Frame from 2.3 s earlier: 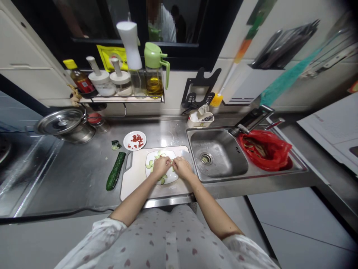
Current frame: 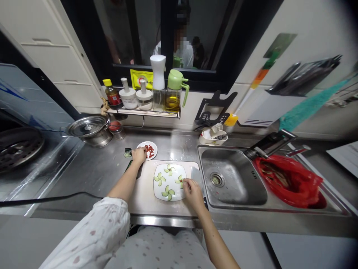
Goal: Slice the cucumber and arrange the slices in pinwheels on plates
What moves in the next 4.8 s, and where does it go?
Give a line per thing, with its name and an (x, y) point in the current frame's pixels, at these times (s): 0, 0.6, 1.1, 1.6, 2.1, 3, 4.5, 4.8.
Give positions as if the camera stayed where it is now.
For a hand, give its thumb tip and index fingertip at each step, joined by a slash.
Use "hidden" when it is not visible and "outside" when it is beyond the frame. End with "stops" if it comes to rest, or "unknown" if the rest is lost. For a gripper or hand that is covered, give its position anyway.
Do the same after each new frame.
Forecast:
small red chili piece: hidden (147, 152) (159, 163) (170, 185) (170, 189) (167, 192) stops
left hand: (145, 151)/(147, 151) (146, 152)/(147, 151) (157, 163)/(158, 162) (168, 184)/(170, 185) (168, 187)/(169, 189) (164, 190)/(165, 188) stops
right hand: (185, 183)/(182, 182) (184, 182)/(181, 181) (180, 182)/(177, 181) (173, 185)/(172, 187) (172, 188)/(171, 191) (170, 191)/(170, 193) stops

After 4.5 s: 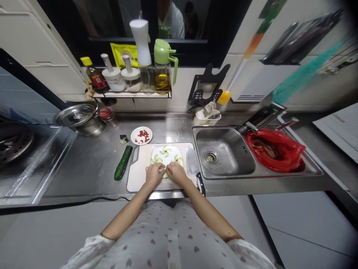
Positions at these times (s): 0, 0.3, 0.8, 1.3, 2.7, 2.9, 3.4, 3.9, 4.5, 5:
small red chili piece: hidden hidden hidden hidden hidden hidden (140, 138) (153, 155) (160, 163) (160, 164)
left hand: (164, 169)/(164, 168) (163, 169)/(164, 168) (163, 165)/(163, 165) (157, 149)/(157, 148) (141, 140)/(140, 140) (139, 138)/(139, 139) (141, 137)/(141, 139) (153, 155)/(153, 156) (159, 163)/(159, 165) (159, 164)/(159, 166)
right hand: (167, 169)/(167, 171) (167, 169)/(168, 171) (169, 166)/(169, 168) (170, 166)/(168, 168) (176, 166)/(173, 167) (176, 166)/(174, 168) (174, 165)/(172, 167) (171, 165)/(169, 167) (162, 165)/(161, 166) (161, 165)/(161, 166)

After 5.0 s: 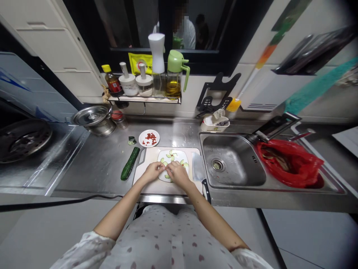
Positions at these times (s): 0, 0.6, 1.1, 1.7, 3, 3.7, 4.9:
white square plate with cucumber pinwheels: (172, 163) (172, 163) (172, 163) (172, 163) (172, 163) (172, 163) (174, 170)
left hand: (165, 167)/(165, 170) (163, 166)/(164, 167) (159, 161)/(159, 161) (161, 162)/(161, 161) (160, 162)/(161, 161) (161, 162)/(162, 161) (162, 177)/(159, 171)
right hand: (167, 168)/(167, 169) (167, 167)/(167, 168) (165, 163)/(165, 164) (164, 162)/(164, 163) (164, 162)/(163, 163) (166, 162)/(164, 162) (185, 181)/(188, 174)

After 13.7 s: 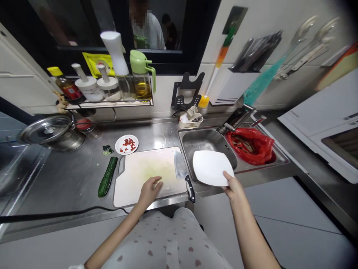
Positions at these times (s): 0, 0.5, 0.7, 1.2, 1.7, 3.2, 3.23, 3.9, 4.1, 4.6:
empty white square plate: (213, 168) (171, 162) (166, 159) (162, 146) (158, 140) stops
left hand: (161, 181)/(161, 178) (161, 176)/(157, 171) (155, 171)/(151, 167) (148, 179)/(145, 168) stops
right hand: (221, 171)/(221, 168) (181, 162)/(182, 159) (177, 161)/(177, 158) (171, 150)/(172, 148) (166, 141)/(168, 141) (166, 144)/(168, 145) (166, 144)/(168, 145) (168, 141)/(171, 139) (172, 146)/(173, 145) (181, 172)/(184, 169)

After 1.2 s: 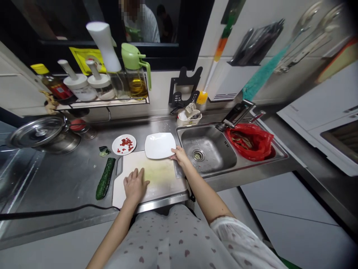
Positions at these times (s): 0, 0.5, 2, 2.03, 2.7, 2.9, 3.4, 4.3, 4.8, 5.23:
empty white square plate: (160, 146) (156, 139) stops
dark green cucumber: (105, 179) (105, 179) (105, 179) (105, 179) (105, 179) (105, 179) (105, 179) (107, 171) (134, 179) (135, 180)
black-handled kitchen knife: (180, 172) (180, 172) (180, 172) (180, 172) (180, 172) (180, 172) (180, 172) (180, 169) (179, 169) (164, 167)
right hand: (170, 149)/(171, 147) (165, 140)/(166, 139) (164, 143)/(166, 143) (164, 143)/(166, 144) (166, 140)/(170, 137) (171, 145)/(171, 143) (181, 171)/(183, 168) (182, 174)/(187, 172) (184, 172)/(184, 170) (170, 174)/(170, 172)

